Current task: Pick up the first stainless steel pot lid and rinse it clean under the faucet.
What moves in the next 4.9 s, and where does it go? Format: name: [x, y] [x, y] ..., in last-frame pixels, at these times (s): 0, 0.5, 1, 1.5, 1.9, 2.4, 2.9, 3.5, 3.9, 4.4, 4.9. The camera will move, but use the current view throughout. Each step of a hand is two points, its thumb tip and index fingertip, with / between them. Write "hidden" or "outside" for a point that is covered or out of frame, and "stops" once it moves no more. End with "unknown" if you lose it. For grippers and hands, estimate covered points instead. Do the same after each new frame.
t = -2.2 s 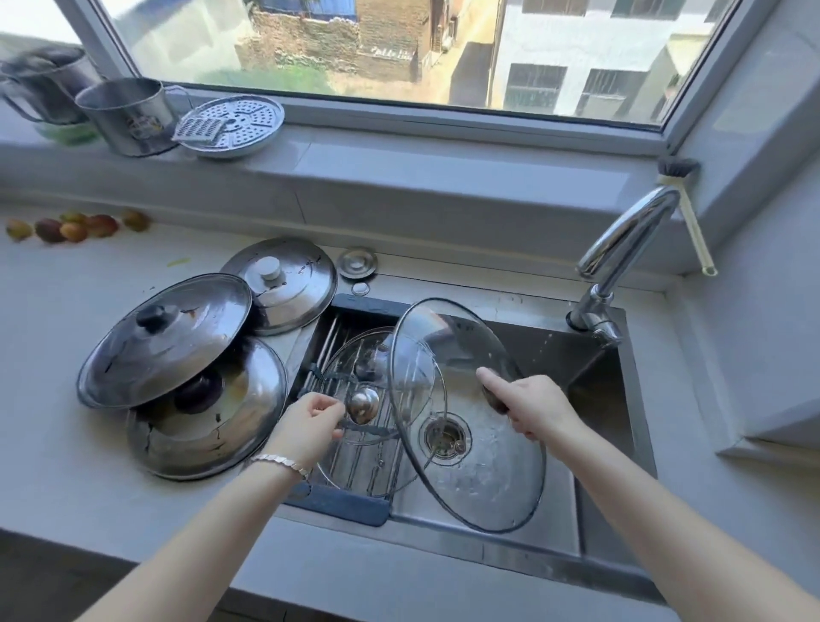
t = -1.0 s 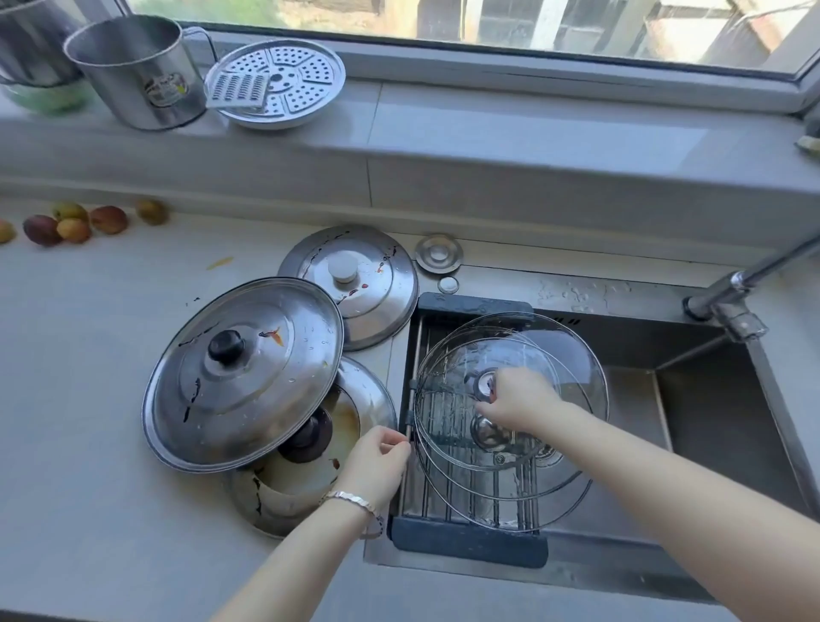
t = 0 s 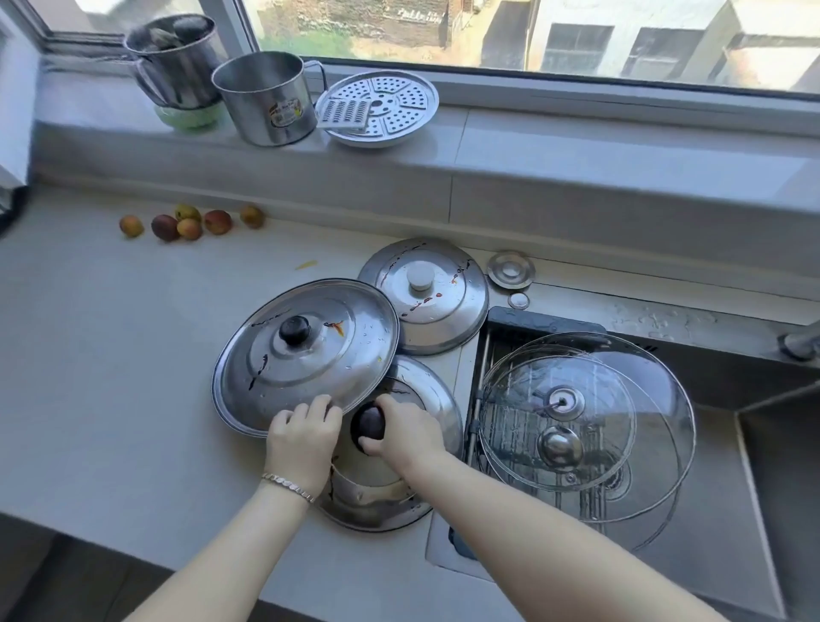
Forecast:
steel pot lid with glass center and dark knob: [382, 442] [503, 458] [609, 438] outside outside [788, 460] [763, 424] [771, 425] outside outside [808, 416]
large stainless steel pot lid with black knob: [306, 357] [309, 378] [315, 392] [322, 408] stops
left hand: [312, 427]/[326, 432] [329, 454]/[342, 458] [388, 466]/[400, 440] outside outside [724, 416]/[743, 445] [700, 411]/[707, 418] [704, 410]/[716, 421] [756, 378]/[789, 433] [731, 397]/[778, 443] [719, 405]/[770, 442]
right hand: [362, 437]/[379, 411] [480, 434]/[505, 420] [614, 402]/[635, 388] outside outside outside outside outside [812, 437]/[758, 375] [793, 413]/[798, 357] [817, 427]/[817, 373]

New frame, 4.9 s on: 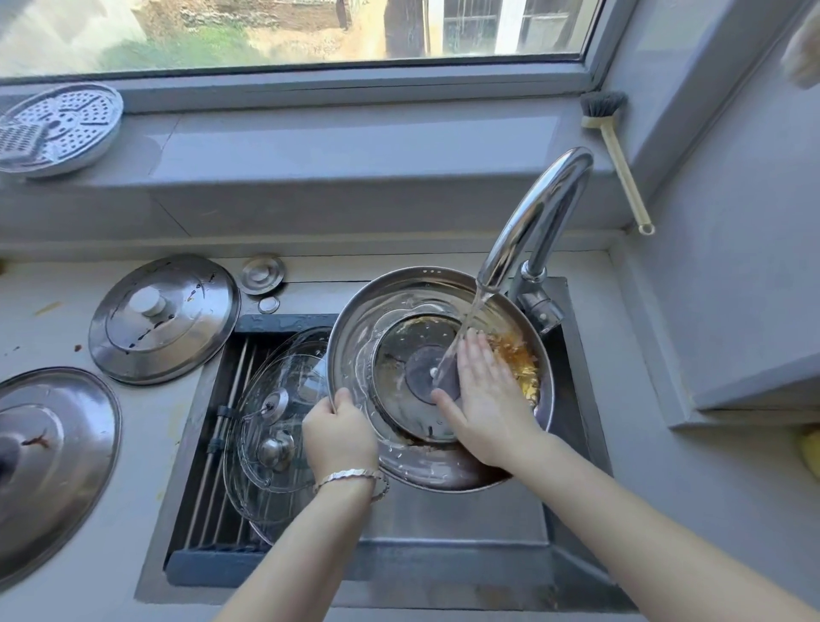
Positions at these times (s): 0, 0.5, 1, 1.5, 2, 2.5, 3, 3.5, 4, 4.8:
steel pot lid with glass center and dark knob: [441, 378] [465, 388] [454, 391] [433, 396] [415, 428] [454, 415] [460, 412] [425, 382] [443, 361] [398, 322]
left hand: [339, 390]/[353, 421] [361, 396]/[382, 412] [351, 402]/[368, 421] [377, 345]/[381, 354] [378, 359]/[371, 354] [365, 360]/[356, 415] [363, 366]/[353, 420] [333, 352]/[329, 411] [337, 353]/[356, 400] [298, 323]/[311, 385]
right hand: [428, 391]/[455, 334] [412, 347]/[447, 299] [381, 385]/[381, 330] [471, 426]/[471, 430] [476, 438]/[493, 466] [359, 386]/[386, 320] [373, 400]/[369, 337] [444, 377]/[487, 343] [374, 339]/[412, 285] [436, 433]/[437, 393]

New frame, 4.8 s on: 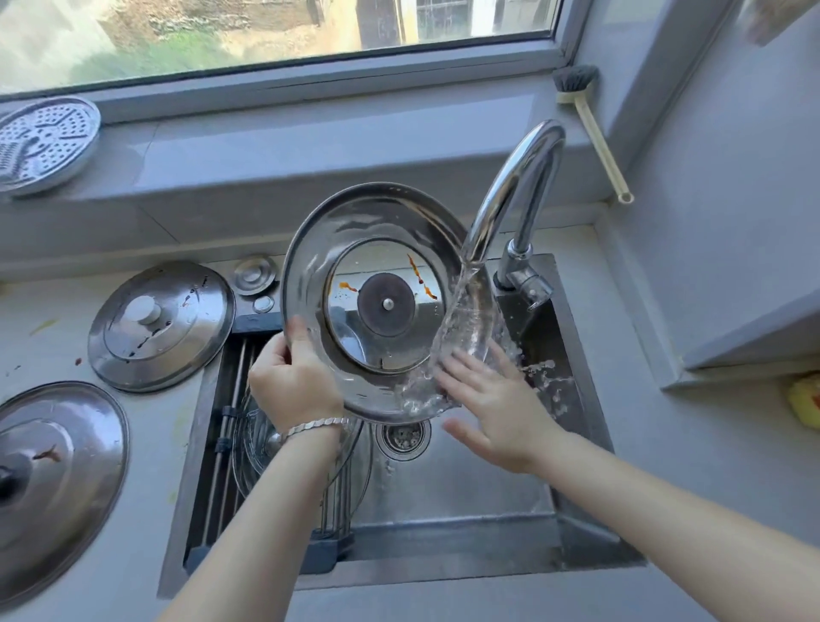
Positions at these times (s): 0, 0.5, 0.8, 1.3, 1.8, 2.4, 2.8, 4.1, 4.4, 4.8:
steel pot lid with glass center and dark knob: [388, 304] [404, 330] [460, 407] [479, 457] [450, 395] [432, 379] [419, 366] [376, 356] [388, 366] [417, 388]
left hand: [292, 312]/[309, 370] [310, 321]/[323, 378] [389, 393]/[388, 403] [473, 431]/[447, 460] [392, 338]/[417, 390] [346, 334]/[386, 357] [325, 326]/[365, 341] [277, 370]/[316, 371] [295, 369]/[326, 380] [302, 364]/[355, 370]
right hand: [434, 410]/[434, 373] [518, 409]/[501, 368] [483, 504]/[450, 465] [524, 432]/[475, 444] [435, 320]/[454, 284] [369, 381]/[367, 319] [378, 421]/[368, 361] [451, 332]/[481, 322] [421, 383]/[435, 337] [486, 312]/[472, 303]

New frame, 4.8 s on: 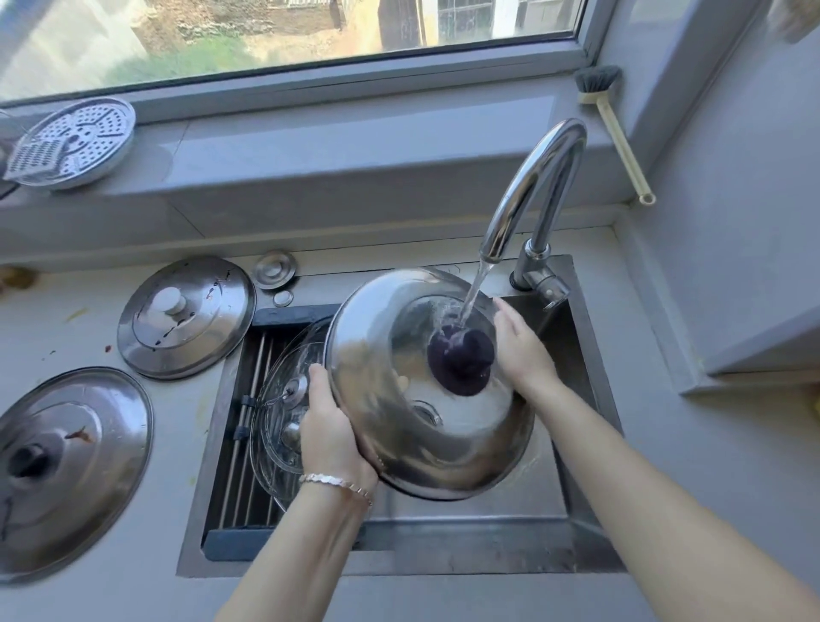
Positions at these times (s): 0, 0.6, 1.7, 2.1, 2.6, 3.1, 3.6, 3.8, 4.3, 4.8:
steel pot lid with glass center and dark knob: [432, 382] [448, 395] [400, 374] [411, 375] [414, 371] [415, 379] [463, 392] [461, 422] [509, 414] [449, 393]
left hand: [321, 354]/[372, 362] [391, 337]/[403, 391] [318, 323]/[350, 360] [327, 322]/[360, 362] [316, 324]/[342, 341] [342, 315]/[367, 367] [428, 324]/[422, 383] [445, 365]/[447, 428] [417, 407]/[408, 424] [355, 365]/[369, 383]
right hand: [502, 309]/[487, 301] [438, 294]/[437, 285] [458, 306]/[450, 316] [448, 318]/[438, 339] [444, 297]/[437, 322] [444, 349]/[460, 339] [502, 334]/[510, 337] [405, 340]/[447, 339] [618, 405]/[603, 390] [536, 384]/[512, 358]

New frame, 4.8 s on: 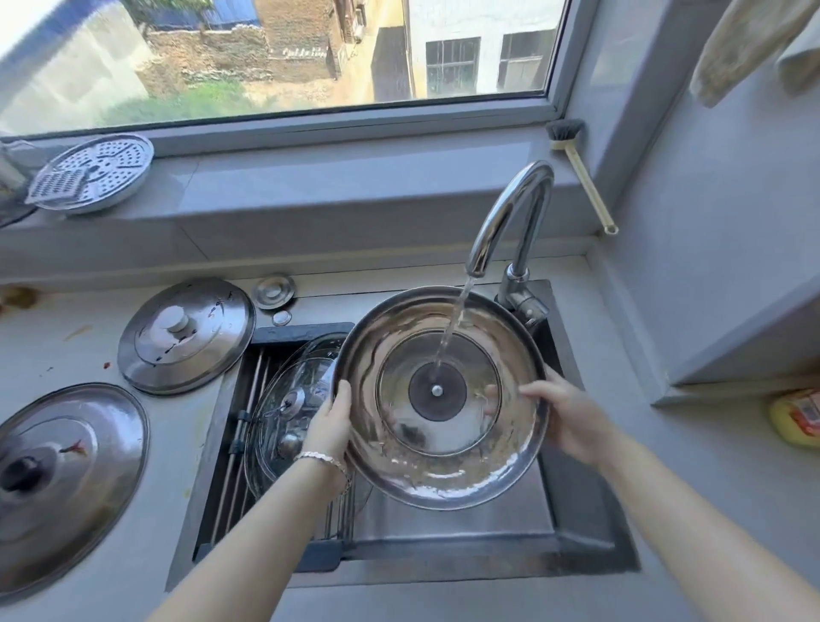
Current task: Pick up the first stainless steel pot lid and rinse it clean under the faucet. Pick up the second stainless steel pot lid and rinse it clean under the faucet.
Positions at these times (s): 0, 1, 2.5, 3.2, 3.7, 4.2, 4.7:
steel pot lid with glass center and dark knob: [439, 398] [433, 407] [321, 396] [297, 455] [294, 453] stops
large stainless steel pot lid with black knob: [46, 487] [46, 487] [46, 487] [46, 487] [46, 487] [47, 491] [57, 509]
left hand: [355, 371]/[365, 391] [385, 360]/[374, 378] [217, 460]/[222, 451] [208, 484]/[212, 474] [200, 493]/[207, 488] [23, 473]/[27, 450] [36, 479]/[38, 466]
right hand: [518, 388]/[497, 366] [445, 376]/[445, 360] [341, 361]/[346, 356] [312, 420]/[342, 414] [304, 424]/[318, 404] [126, 445]/[136, 439] [177, 442]/[187, 442]

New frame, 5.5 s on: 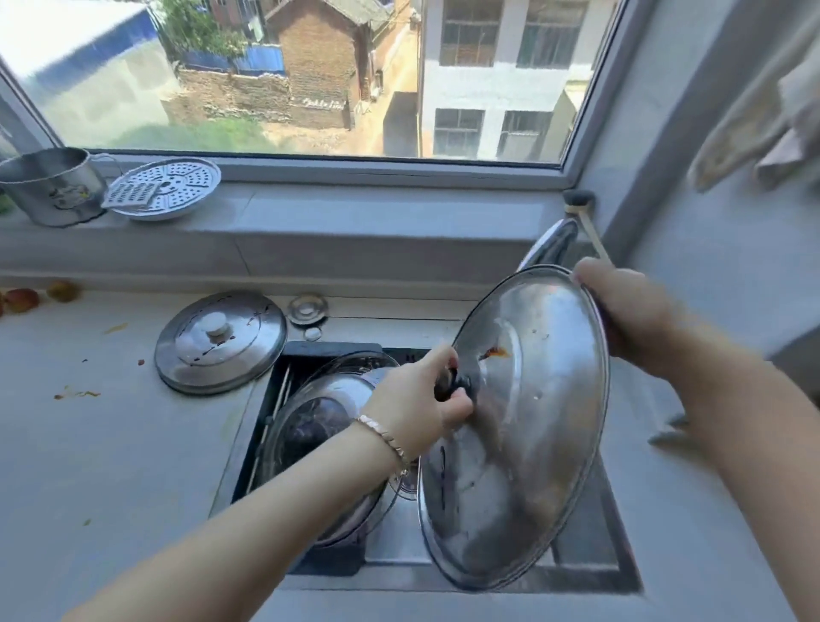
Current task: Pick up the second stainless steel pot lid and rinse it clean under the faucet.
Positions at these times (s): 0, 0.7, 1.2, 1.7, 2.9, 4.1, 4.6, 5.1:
large stainless steel pot lid with black knob: [512, 427] [472, 386] [469, 394] [464, 386] [465, 394] [444, 371] [488, 417] [488, 419]
left hand: [462, 386]/[455, 368] [446, 401]/[428, 405] [432, 365]/[407, 392] [402, 366]/[400, 387] [396, 384]/[403, 393] [379, 382]/[388, 416] [411, 412]/[414, 427] [411, 412]/[413, 427]
right hand: [562, 275]/[575, 296] [478, 347]/[467, 366] [528, 329]/[529, 348] [538, 354]/[536, 354] [432, 424]/[425, 375] [465, 428]/[476, 380] [460, 377]/[486, 344] [460, 401]/[467, 356]

